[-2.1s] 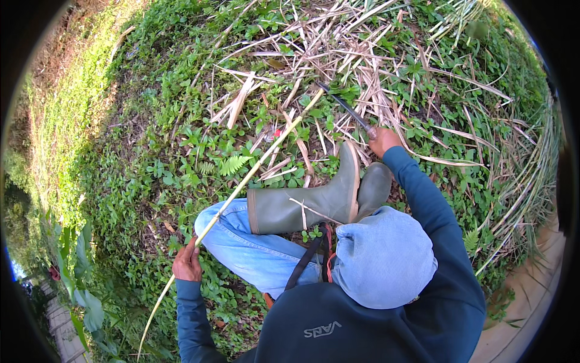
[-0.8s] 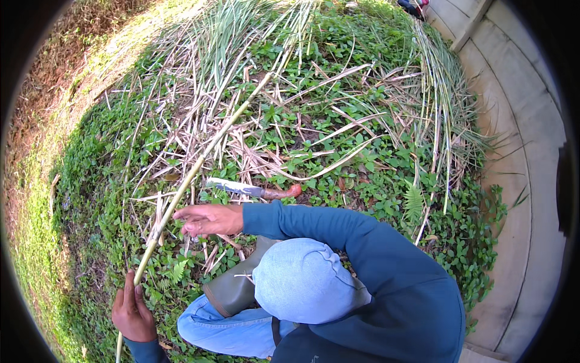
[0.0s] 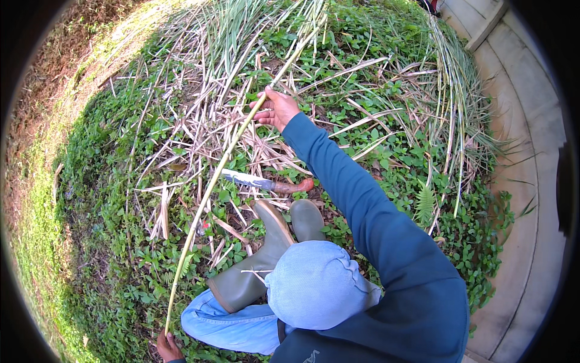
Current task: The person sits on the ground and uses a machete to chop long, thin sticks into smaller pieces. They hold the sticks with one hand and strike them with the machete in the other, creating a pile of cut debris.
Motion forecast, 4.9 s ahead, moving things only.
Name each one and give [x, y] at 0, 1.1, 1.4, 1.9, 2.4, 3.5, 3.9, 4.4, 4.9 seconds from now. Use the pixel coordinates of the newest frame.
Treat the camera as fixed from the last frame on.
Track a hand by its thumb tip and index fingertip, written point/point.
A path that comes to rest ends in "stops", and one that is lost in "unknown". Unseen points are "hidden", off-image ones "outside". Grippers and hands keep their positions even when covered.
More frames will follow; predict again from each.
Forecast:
peeled yellow-green cane: [217, 175] [186, 179] [216, 180] [211, 199] [243, 191] [296, 120] [301, 111] [300, 109] [274, 105]
left hand: [166, 331]/[164, 329] [168, 288]/[174, 294] [192, 294]/[190, 295] [199, 293]/[206, 299] [217, 286]/[216, 284] [244, 255]/[238, 245] [232, 271]/[232, 264] [236, 268]/[236, 262] [237, 265]/[237, 260]
right hand: [270, 87]/[260, 96] [253, 191]/[251, 193] [222, 219]/[221, 222] [228, 240]/[222, 241] [245, 165]/[242, 173] [294, 174]/[286, 184] [302, 173]/[296, 184] [300, 175]/[293, 186] [274, 156]/[264, 170]

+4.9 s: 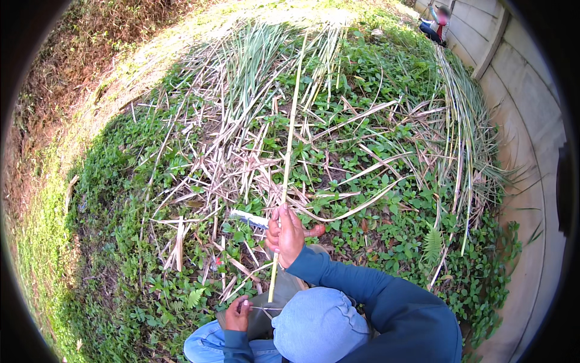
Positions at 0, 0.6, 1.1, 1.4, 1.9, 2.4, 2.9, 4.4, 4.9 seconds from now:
peeled yellow-green cane: [288, 156] [296, 147] hidden hidden hidden hidden hidden hidden hidden
tan cane with dry sheaths: [169, 133] [169, 133] [169, 133] [169, 133] [169, 133] [169, 133] [169, 133] [156, 151] [119, 155]
left hand: [245, 302]/[246, 296] [233, 313]/[233, 309] [244, 309]/[244, 305] [242, 308]/[242, 303] [232, 309]/[232, 305] [199, 299]/[199, 293] [139, 258]/[134, 254] [147, 240]/[143, 243] [115, 250]/[119, 260]
right hand: [287, 205]/[277, 218] [292, 198]/[283, 210] [320, 144]/[318, 131] [290, 243]/[288, 239] [298, 251]/[294, 250] [334, 221]/[325, 219] [342, 246]/[334, 233] [339, 231]/[332, 221] [347, 235]/[340, 225]

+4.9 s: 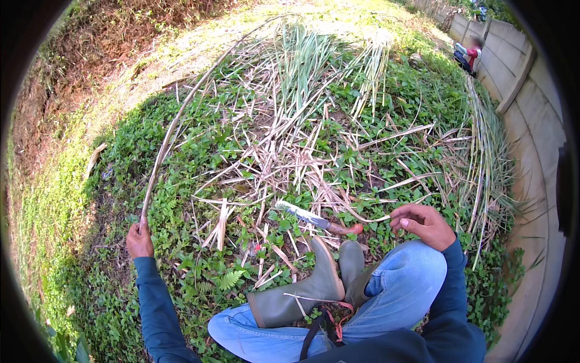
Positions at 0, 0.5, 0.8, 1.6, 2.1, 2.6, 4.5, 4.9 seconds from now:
machete with wooden handle: [319, 221] [319, 221] [319, 221] [320, 222] [315, 223] [332, 230] [258, 207] [283, 155]
tan cane with dry sheaths: [173, 124] [140, 151] [213, 185] [223, 177] [221, 161] [224, 192] [219, 264] [231, 260]
left hand: [145, 221]/[146, 232] [120, 225]/[121, 236] [184, 289]/[184, 293] [190, 285]/[186, 281] [192, 267]/[189, 266] [187, 343]/[185, 342] [211, 327]/[208, 322] [216, 335]/[213, 331]
right hand: [401, 222]/[394, 215] [405, 223]/[398, 214] [408, 223]/[399, 217] [340, 228]/[342, 219] [339, 238]/[340, 225] [345, 244]/[349, 237] [293, 206]/[289, 199] [301, 174]/[300, 167]

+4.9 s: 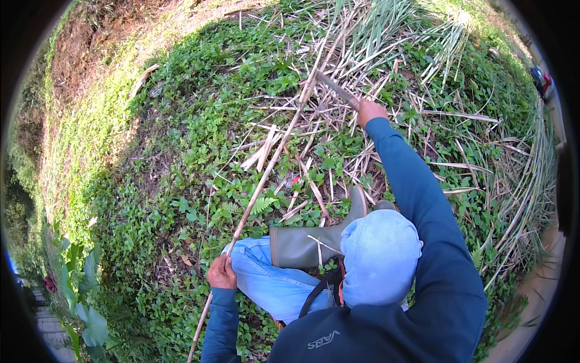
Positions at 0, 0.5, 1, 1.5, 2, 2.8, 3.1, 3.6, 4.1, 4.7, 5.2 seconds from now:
machete with wooden handle: [344, 94] [336, 142] [356, 135] [355, 142] [354, 148] [354, 148] [353, 151] [360, 151] [299, 167] [349, 101] [367, 160]
tan cane with dry sheaths: [264, 179] [257, 157] [265, 167] [291, 164] [279, 129] [274, 135] [255, 139] [261, 124] [258, 157] [263, 158] [275, 134]
thin stalk with green leaves: [322, 45] [322, 45] [322, 45] [335, 30] [399, 24] hidden hidden hidden hidden hidden hidden
left hand: [226, 260]/[225, 255] [215, 258]/[215, 260] [226, 271]/[224, 270] [240, 291]/[238, 289] [230, 267]/[229, 269] [221, 282]/[223, 285] [193, 258]/[191, 254] [224, 199]/[222, 198] [205, 265]/[209, 278] [202, 289]/[205, 298] [238, 201]/[235, 197]
right hand: [358, 120]/[359, 112] [359, 162]/[362, 158] [362, 155]/[373, 150] [299, 112]/[312, 111] [416, 101]/[409, 106] [360, 114]/[364, 103] [360, 180]/[366, 166] [364, 173]/[371, 171] [331, 182]/[336, 172] [360, 130]/[364, 125] [370, 183]/[374, 179]

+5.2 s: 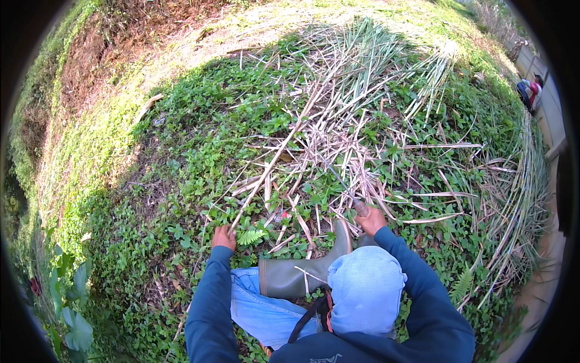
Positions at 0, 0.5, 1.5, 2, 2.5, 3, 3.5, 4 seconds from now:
machete with wooden handle: [352, 194] [297, 193] [314, 161] [351, 132] [343, 137] [337, 141] [309, 156] [342, 144]
tan cane with dry sheaths: [268, 171] [246, 194] [262, 200] [268, 187] [257, 201] [246, 196] [259, 206] [256, 210]
left hand: [231, 232]/[228, 228] [207, 266]/[205, 262] [198, 301]/[200, 312] [198, 298]/[199, 305] [198, 296]/[197, 300] [190, 297]/[188, 303] [197, 313]/[194, 317] [197, 323]/[194, 327]
right hand: [356, 216]/[360, 213] [327, 211]/[330, 204] [332, 188]/[336, 182] [353, 154]/[359, 154] unknown

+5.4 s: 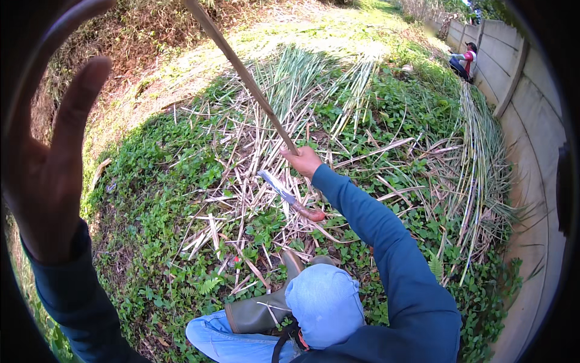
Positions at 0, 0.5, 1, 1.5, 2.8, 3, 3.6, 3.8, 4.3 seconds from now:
tan cane with dry sheaths: [243, 73] [250, 121] [273, 177] [265, 180] [282, 197] [273, 194] [275, 208] stops
left hand: [118, 90]/[118, 42] [229, 254]/[229, 243] [239, 283]/[239, 277] [273, 268]/[278, 267] [289, 284]/[287, 270] [284, 282]/[279, 270] [280, 284]/[275, 275] [281, 283]/[276, 275] [270, 281]/[268, 274]
right hand: [279, 151]/[292, 167] [248, 140]/[247, 152] [266, 207]/[268, 213] [265, 208]/[268, 215] [288, 254]/[289, 256] [280, 259]/[283, 261] [277, 268]/[281, 270] [278, 269]/[283, 269] [292, 245]/[296, 239]

